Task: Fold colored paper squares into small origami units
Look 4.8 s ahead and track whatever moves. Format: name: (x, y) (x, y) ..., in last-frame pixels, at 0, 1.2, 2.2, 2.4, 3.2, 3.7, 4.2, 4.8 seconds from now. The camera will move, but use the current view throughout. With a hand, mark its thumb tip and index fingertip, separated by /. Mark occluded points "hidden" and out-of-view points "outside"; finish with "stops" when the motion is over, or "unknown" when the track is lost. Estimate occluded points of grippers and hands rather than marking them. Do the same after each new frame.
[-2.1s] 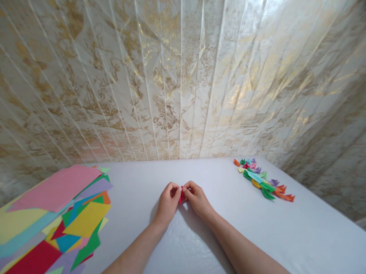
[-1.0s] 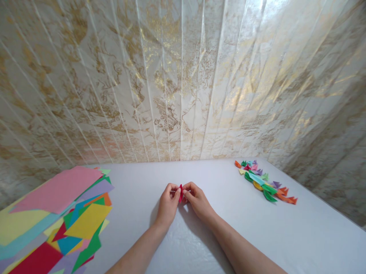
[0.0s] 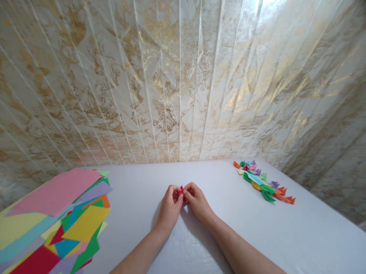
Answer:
left hand: (183, 193)/(181, 193) (185, 195)/(185, 198) (188, 195)/(185, 201) (190, 196)/(186, 202) (184, 190)/(182, 193) (182, 191)/(178, 190) (182, 190)/(180, 193) (181, 191)/(179, 194)
right hand: (181, 190)/(185, 193) (185, 187)/(187, 192) (185, 186)/(188, 193) (187, 184)/(189, 192) (183, 192)/(186, 195) (183, 195)/(184, 198) (184, 194)/(185, 194) (183, 192)/(185, 193)

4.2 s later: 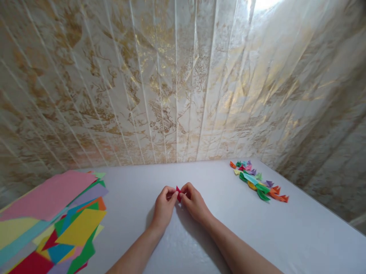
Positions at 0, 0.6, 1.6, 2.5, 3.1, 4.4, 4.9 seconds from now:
right hand: (181, 196)/(182, 196) (179, 193)/(182, 195) (179, 191)/(182, 196) (176, 196)/(179, 200) (175, 198)/(178, 203) (176, 195)/(180, 207) (179, 194)/(182, 199)

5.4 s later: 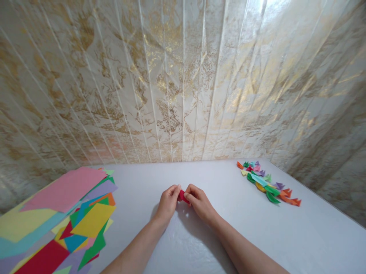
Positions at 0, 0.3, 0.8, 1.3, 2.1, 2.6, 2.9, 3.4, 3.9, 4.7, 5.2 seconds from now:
small red folded origami paper: (182, 196) (187, 192) (185, 189) stops
left hand: (182, 185)/(181, 196) (187, 189)/(185, 197) (184, 186)/(184, 194) (186, 189)/(186, 194) (186, 190)/(187, 192) (185, 191)/(186, 191) (186, 191)/(186, 192) (186, 191)/(185, 194) (184, 191)/(184, 188) (185, 190)/(184, 192) (185, 190)/(184, 192)
right hand: (186, 194)/(188, 199) (187, 187)/(191, 196) (190, 187)/(190, 187) (187, 189)/(188, 189) (187, 193)/(186, 191) (188, 191)/(186, 191) (188, 189)/(188, 192) (187, 190)/(188, 193) (187, 190)/(188, 193) (187, 191)/(186, 189) (188, 191)/(188, 192)

